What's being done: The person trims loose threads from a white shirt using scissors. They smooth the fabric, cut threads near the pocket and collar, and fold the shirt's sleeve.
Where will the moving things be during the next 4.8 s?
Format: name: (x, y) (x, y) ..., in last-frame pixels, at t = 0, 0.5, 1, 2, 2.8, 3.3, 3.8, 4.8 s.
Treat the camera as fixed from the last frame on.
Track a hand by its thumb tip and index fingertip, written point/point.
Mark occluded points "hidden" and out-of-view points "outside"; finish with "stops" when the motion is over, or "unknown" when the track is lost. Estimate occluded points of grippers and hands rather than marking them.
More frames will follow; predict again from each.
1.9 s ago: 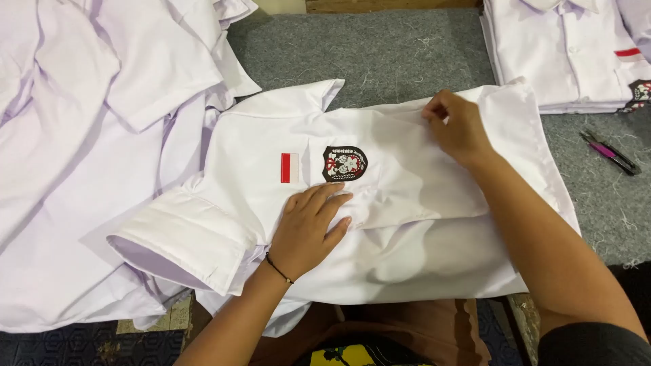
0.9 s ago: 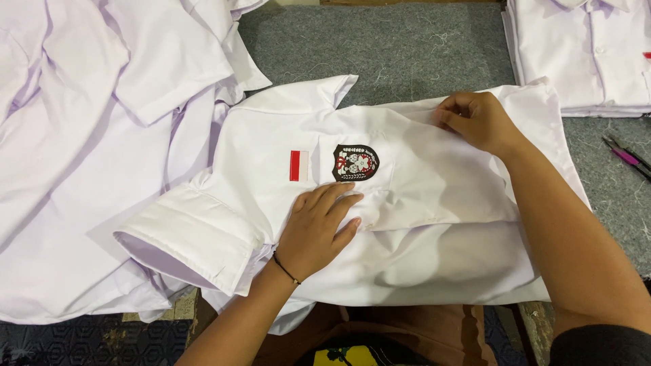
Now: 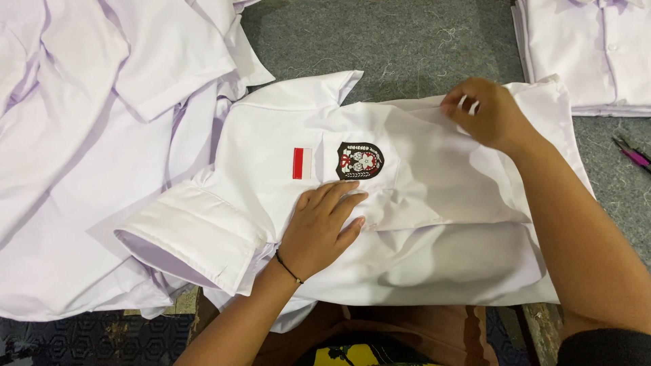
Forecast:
white shirt with badge and red flag patch: (387, 191) (387, 191) (387, 191) (387, 191) (387, 191) (389, 197) (398, 205) (416, 219)
left hand: (361, 220)/(363, 197) (362, 220)/(364, 198) (361, 220)/(363, 198) (363, 221)/(364, 197) (345, 230)/(357, 212) (265, 320)/(276, 304) (226, 310)/(203, 274) (159, 249)/(198, 232)
right hand: (449, 111)/(448, 102) (450, 100)/(448, 106) (442, 124)/(441, 122) (431, 119)/(429, 119) (566, 166)/(588, 150) (574, 195)/(595, 223) (608, 195)/(625, 221) (614, 197)/(621, 206)

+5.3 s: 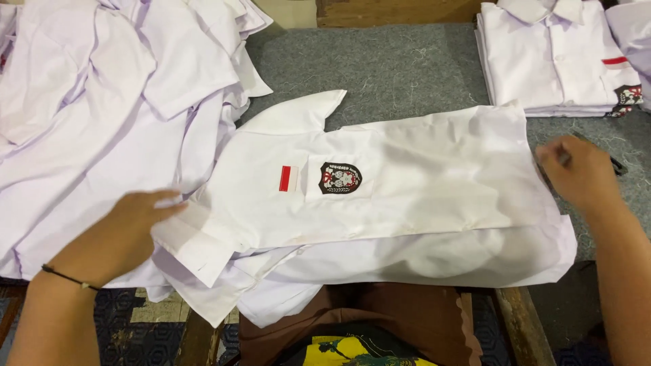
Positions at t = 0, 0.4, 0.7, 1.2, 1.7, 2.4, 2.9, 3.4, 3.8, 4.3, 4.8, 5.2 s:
white shirt with badge and red flag patch: (366, 205) (368, 204) (368, 199) (362, 196) stops
left hand: (135, 233)/(185, 205) (255, 142)/(235, 128) (255, 126)/(245, 137) (248, 132)/(239, 133) (327, 169)/(323, 136) (321, 156)/(320, 130) (335, 171)/(342, 148) (333, 168)/(339, 145) (332, 169)/(340, 143) (332, 169)/(338, 147) stops
right hand: (543, 152)/(546, 157) (508, 104)/(519, 116) (523, 93)/(526, 103) (508, 98)/(515, 103) (336, 162)/(328, 137) (416, 122)/(435, 102) (340, 127)/(342, 114) (327, 109)/(328, 108) (360, 94)/(376, 64) (314, 120)/(316, 120) (317, 119)/(320, 116) (329, 105)/(331, 109)

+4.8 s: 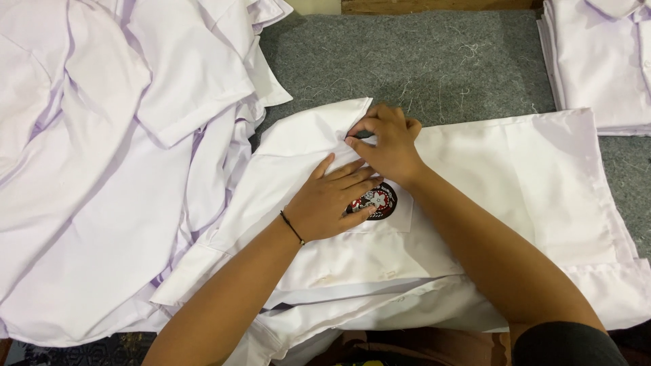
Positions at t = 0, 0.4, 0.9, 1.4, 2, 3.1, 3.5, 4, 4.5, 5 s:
black and pink thread snips: outside outside outside outside outside outside (638, 170) (628, 178) (490, 149) (380, 163)
left hand: (374, 211)/(378, 183) (374, 210)/(378, 184) (343, 171)/(347, 144) (359, 211)/(329, 137) (360, 223)/(330, 137) (360, 184)/(359, 154) (561, 252)/(578, 236) outside (403, 176)/(420, 165) (340, 192)/(340, 172)
right hand: (352, 141)/(355, 137) (366, 123)/(368, 127) (376, 128)/(375, 117) (373, 123)/(360, 118) (388, 117)/(377, 123) (563, 215)/(555, 198) outside outside (547, 170)/(542, 155) (365, 163)/(359, 154)

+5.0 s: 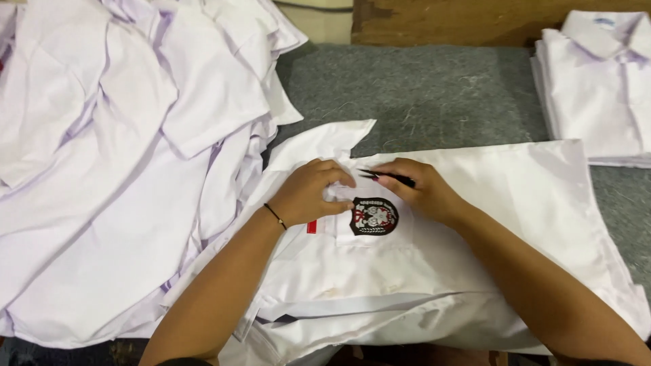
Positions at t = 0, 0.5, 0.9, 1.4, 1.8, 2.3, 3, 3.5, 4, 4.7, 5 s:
black and pink thread snips: (388, 177) (387, 184) (384, 189) (381, 191) (381, 191) (381, 187) (377, 192) (375, 193) (374, 193) (393, 174) (405, 171)
left hand: (352, 204)/(353, 185) (359, 208)/(357, 182) (359, 208)/(357, 180) (359, 208)/(355, 180) (359, 208)/(355, 181) (358, 207)/(356, 181) (358, 209)/(354, 181) (358, 209)/(354, 181) (358, 209)/(355, 181) (358, 188)/(355, 182) (351, 169)/(352, 171)
right hand: (378, 178)/(372, 169) (385, 196)/(386, 182) (380, 197)/(381, 184) (379, 199)/(378, 186) (378, 198)/(377, 186) (380, 193)/(379, 183) (377, 197)/(380, 186) (376, 199)/(380, 189) (376, 199)/(379, 188) (391, 178)/(391, 167) (397, 174)/(396, 163)

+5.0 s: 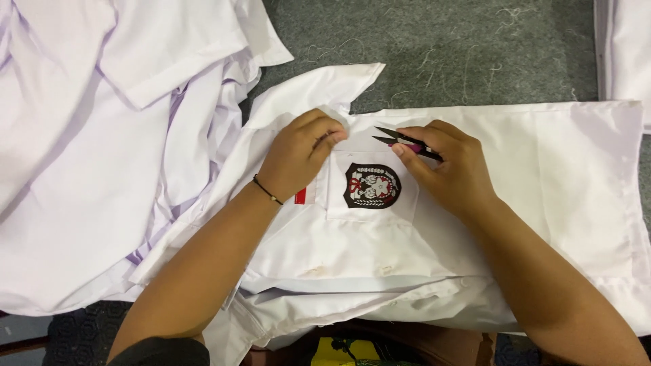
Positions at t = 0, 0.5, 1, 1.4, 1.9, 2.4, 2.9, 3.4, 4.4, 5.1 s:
black and pink thread snips: (409, 143) (418, 142) (431, 134) (449, 120) (436, 120) (437, 119) (444, 116) (422, 159) (410, 171) (413, 164)
left hand: (344, 135)/(345, 137) (355, 156)/(354, 156) (341, 97)/(330, 107) (282, 30)/outside (339, 99)/(356, 100) (330, 104)/(351, 55) (336, 84)/(317, 59) (340, 186)/(347, 177) (282, 259)/(310, 221) (289, 268)/(306, 248)
right hand: (399, 144)/(398, 129) (410, 140)/(411, 128) (421, 133)/(421, 122) (441, 117)/(433, 110) (426, 116)/(430, 111) (428, 115)/(429, 107) (424, 123)/(437, 118) (393, 184)/(414, 166) (373, 184)/(401, 177) (379, 173)/(407, 173)

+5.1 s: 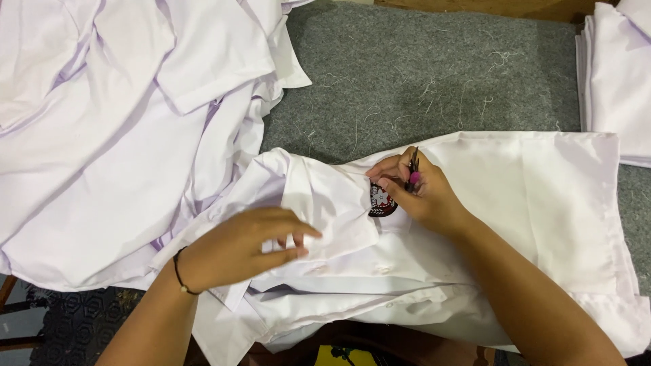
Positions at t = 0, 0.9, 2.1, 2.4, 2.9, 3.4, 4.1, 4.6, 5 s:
black and pink thread snips: (414, 173) (401, 181) (397, 183) (396, 183) (395, 182) (395, 184) (397, 182) (396, 181) (400, 175)
left hand: (303, 252)/(317, 238) (323, 230)/(320, 228) (294, 217)/(294, 209) (298, 208)/(295, 205) (261, 209)/(264, 210) (267, 235)/(269, 239) (285, 96)/(293, 89) (299, 131)/(302, 135) (286, 198)/(300, 185)
right hand: (384, 180)/(408, 181) (376, 187)/(393, 187) (376, 188)/(389, 184) (375, 189)/(387, 184) (375, 191)/(388, 185) (374, 192)/(385, 186) (375, 194)/(385, 188) (378, 191)/(384, 184) (380, 189)/(393, 185)

